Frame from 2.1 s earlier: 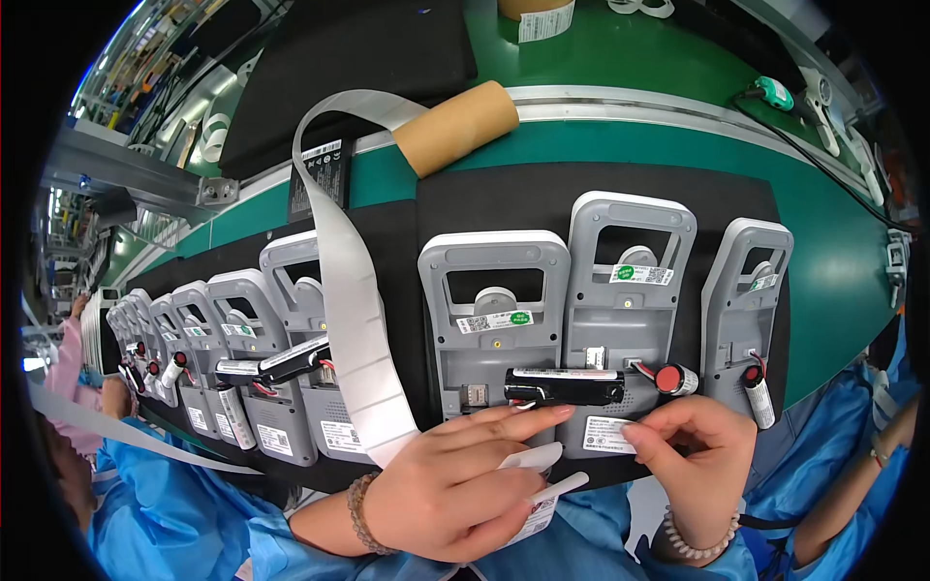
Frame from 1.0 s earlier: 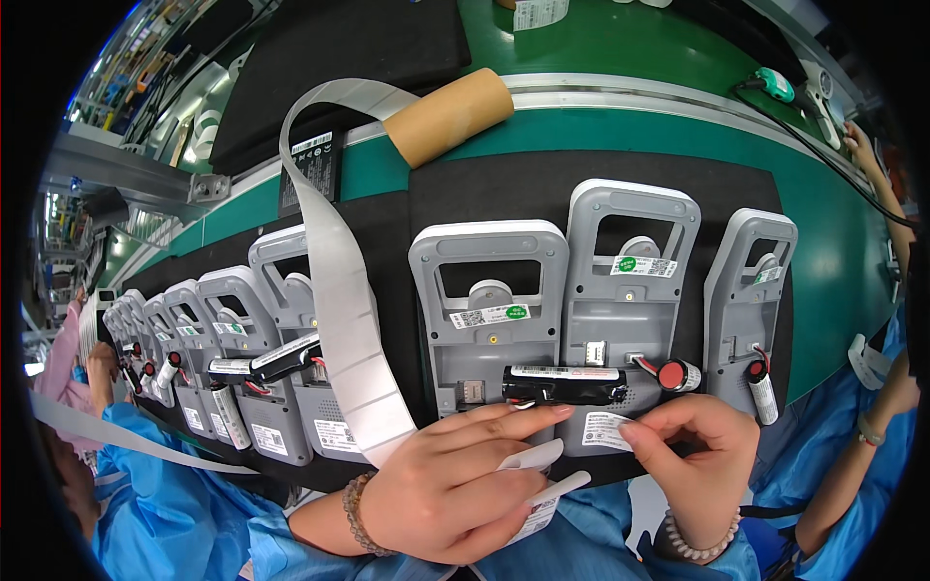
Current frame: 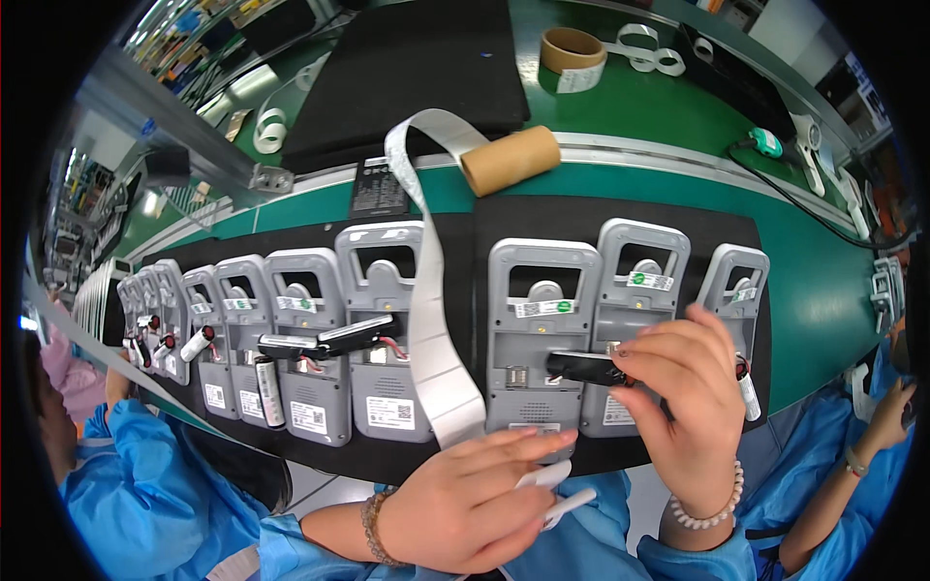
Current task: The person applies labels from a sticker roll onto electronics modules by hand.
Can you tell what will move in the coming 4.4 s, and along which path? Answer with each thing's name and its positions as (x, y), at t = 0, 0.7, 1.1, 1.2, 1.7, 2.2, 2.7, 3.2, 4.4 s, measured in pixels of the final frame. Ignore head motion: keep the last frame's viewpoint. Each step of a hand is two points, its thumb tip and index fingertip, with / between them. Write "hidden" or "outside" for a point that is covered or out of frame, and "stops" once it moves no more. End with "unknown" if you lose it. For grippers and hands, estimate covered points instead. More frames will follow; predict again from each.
folded strip of printed labels: (559, 504) (497, 513) (530, 508) (536, 507) (649, 442) (647, 403) (614, 480) (592, 489) (588, 501)
gray electronics module: (734, 298) (734, 298) (734, 298) (734, 298) (731, 334) (699, 345) stops
cylindrical battery: (589, 367) (520, 345) stops
cylindrical battery: (747, 389) (752, 381) (755, 376) (749, 357) (687, 354) stops
left hand: (537, 509)/(548, 497) (484, 509)/(492, 497) (515, 502)/(526, 491) (521, 501)/(534, 488) (626, 482)/(632, 465) (634, 419)/(635, 413) (608, 481)/(618, 460) (602, 500)/(610, 470) (600, 508)/(581, 507)
right hand: (623, 394)/(625, 360) (674, 391)/(691, 339) (742, 386)/(764, 364) (726, 365)/(751, 349) (726, 355)/(751, 321) (717, 387)/(732, 337) (679, 465)/(696, 439) (610, 491)/(625, 470) (636, 518)/(673, 490)

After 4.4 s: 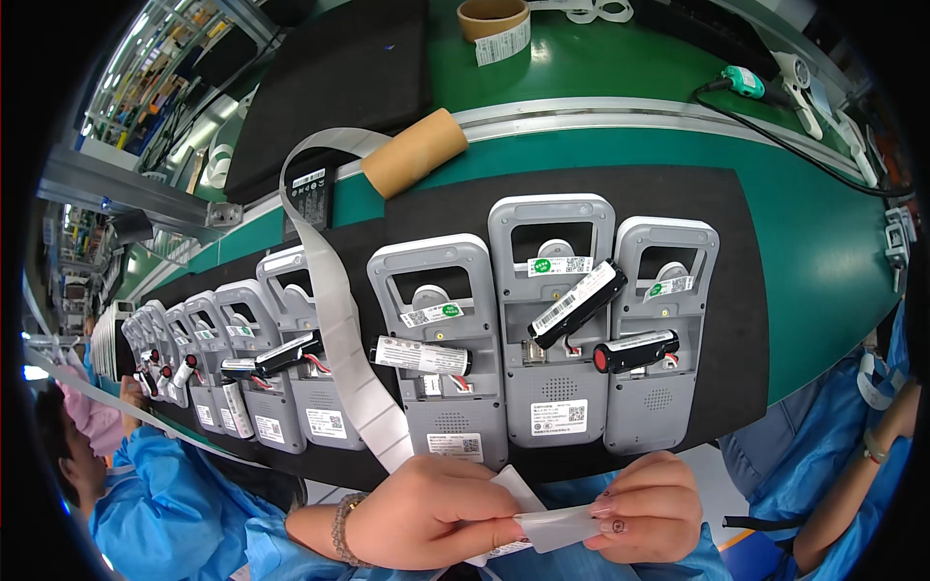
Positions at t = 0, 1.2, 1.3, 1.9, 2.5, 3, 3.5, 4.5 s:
folded strip of printed labels: (511, 520) (520, 496) (520, 495) (519, 496) (518, 491) (521, 491) (508, 443) hidden
white QR label: (558, 527) (652, 427) (652, 427) (647, 425) (654, 429) stops
gray electronics module: hidden (791, 289) (791, 289) (791, 289) (750, 307) (747, 330) stops
black foam mat: (337, 87) (337, 87) (337, 87) (337, 87) (337, 87) (337, 87) (324, 75) (778, 341)
left hand: (523, 529)/(506, 525) (514, 509)/(493, 505) (514, 508)/(495, 503) (511, 508)/(483, 508) (515, 499)/(473, 505) (519, 504)/(480, 508) (486, 461)/(472, 463) (458, 445)/(472, 437)
right hand: (569, 543)/(605, 520) (663, 426)/(674, 419) (663, 425)/(674, 419) (659, 427)/(675, 423) (732, 358)/(758, 326) (692, 436)/(721, 397) (409, 93)/(437, 79) unknown

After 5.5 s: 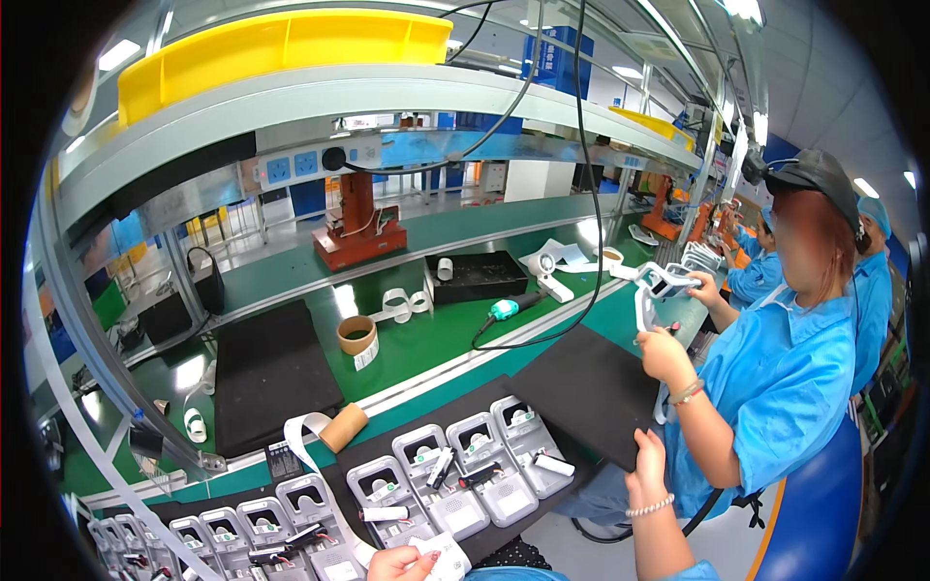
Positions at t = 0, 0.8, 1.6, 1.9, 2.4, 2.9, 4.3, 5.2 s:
folded strip of printed labels: (443, 556) (441, 565) (455, 570) (460, 572) (455, 567) (432, 564) (417, 574) (414, 575)
white QR label: hidden hidden hidden hidden (472, 556) (580, 421) (563, 487) (560, 488)
black foam mat: (593, 389) (610, 364) stops
cylindrical battery: (552, 465) (552, 465) (552, 465) (552, 465) (552, 465) (561, 459) (538, 436) (538, 436)
left hand: (430, 555)/(424, 570) (431, 564)/(426, 576) (431, 577)/(430, 569) (457, 571)/(449, 577) outside/(455, 578) (431, 571)/(430, 566) (416, 569)/outside (416, 566)/outside
right hand: (636, 429)/(630, 420) (585, 468)/(603, 448) (445, 575)/(448, 571) (472, 561)/(471, 551) (481, 533)/(492, 523) (561, 471)/(573, 428) (563, 472)/(567, 469) (563, 474)/(565, 469)

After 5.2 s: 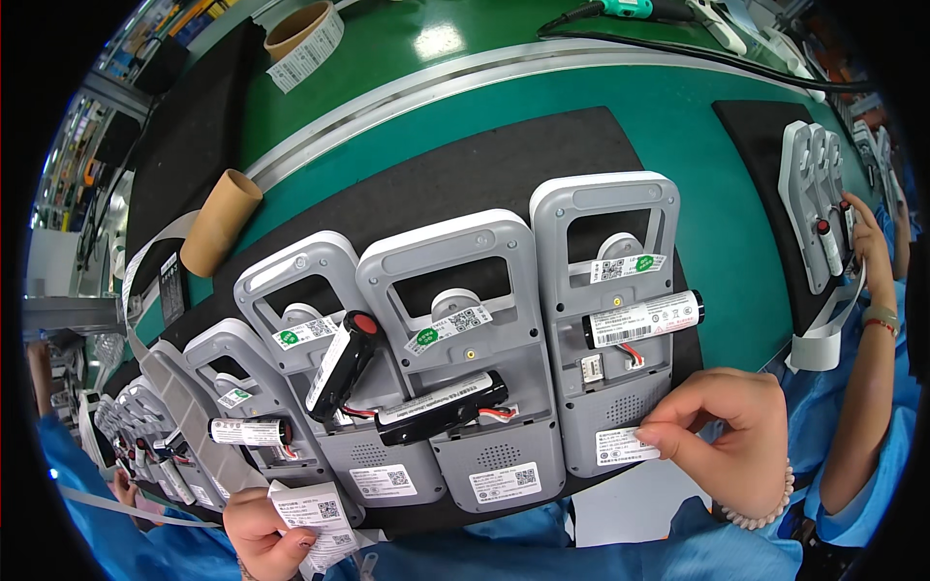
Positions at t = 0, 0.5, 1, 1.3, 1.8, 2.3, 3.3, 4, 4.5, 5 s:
folded strip of printed labels: (314, 520) (316, 519) (315, 519) (313, 524) (321, 518) (213, 570) (213, 578) (242, 510) (264, 505) (260, 505)
long sticker backing strip: (186, 410) (186, 410) (186, 410) (186, 410) (186, 410) (230, 490) (193, 457) (256, 408) stops
left hand: (301, 532)/(296, 529) (301, 534)/(294, 526) (301, 532)/(295, 526) (303, 535)/(298, 530) (325, 541)/(319, 531) outside outside (283, 558)/(281, 543) (303, 550)/(297, 540) (298, 548)/(295, 536)
right hand: (646, 434)/(658, 425) (649, 434)/(661, 427) (645, 435)/(657, 426) (644, 437)/(660, 429) (640, 497)/(705, 460) outside outside/(178, 556) (318, 551)/(317, 539) (315, 553)/(311, 535) (309, 551)/(304, 535)

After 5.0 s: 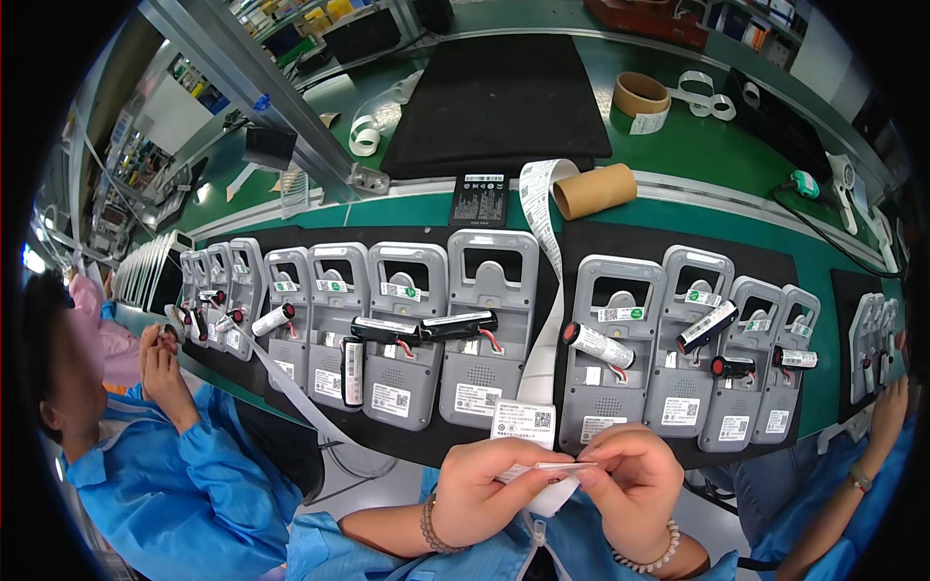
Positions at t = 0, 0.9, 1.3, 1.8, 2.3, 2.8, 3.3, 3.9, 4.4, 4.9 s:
folded strip of printed labels: (523, 424) (523, 447) (525, 449) (525, 451) (525, 449) (524, 444) (534, 432) (555, 450) (545, 457) (546, 453)
long sticker backing strip: (548, 337) (555, 346) (557, 348) (556, 352) (555, 348) (555, 341) (547, 330) (517, 339) (508, 325) (506, 326)
clear film sticker: hidden hidden hidden hidden hidden hidden hidden (689, 436) (678, 416) hidden
left hand: (551, 474)/(560, 459) (540, 499)/(552, 483) (546, 502)/(551, 489) (543, 504)/(548, 491) (542, 500)/(555, 482) (544, 496)/(550, 485) (558, 499)/(574, 477) (587, 505)/(575, 494) (582, 509)/(565, 491) (582, 505)/(566, 489)
right hand: (575, 474)/(589, 453) (626, 434)/(631, 431) (623, 436)/(628, 438) (623, 436)/(629, 438) (623, 436)/(628, 438) (627, 435)/(648, 433) (581, 503)/(589, 484) (701, 436)/(717, 430) (689, 420)/(694, 423) unknown

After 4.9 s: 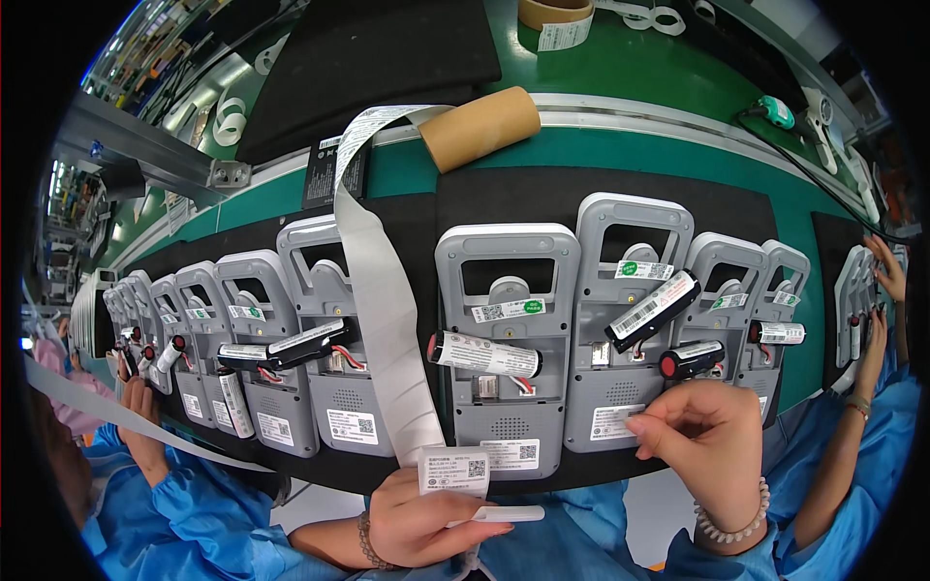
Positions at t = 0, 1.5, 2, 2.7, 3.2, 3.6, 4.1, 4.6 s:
folded strip of printed labels: (453, 472) (455, 470) (455, 471) (438, 463) (443, 478) (435, 452) (430, 452) hidden
long sticker backing strip: (389, 320) (390, 317) (391, 317) (396, 321) (407, 332) (397, 299) (379, 296) hidden
clear film sticker: hidden hidden hidden hidden hidden (709, 443) (685, 431) (684, 432)
left hand: (503, 530)/(481, 515) (505, 533)/(481, 512) (506, 533)/(480, 513) (493, 531)/(488, 510) (498, 545)/(471, 523) (488, 508)/(465, 492) (487, 507)/(464, 490) unknown

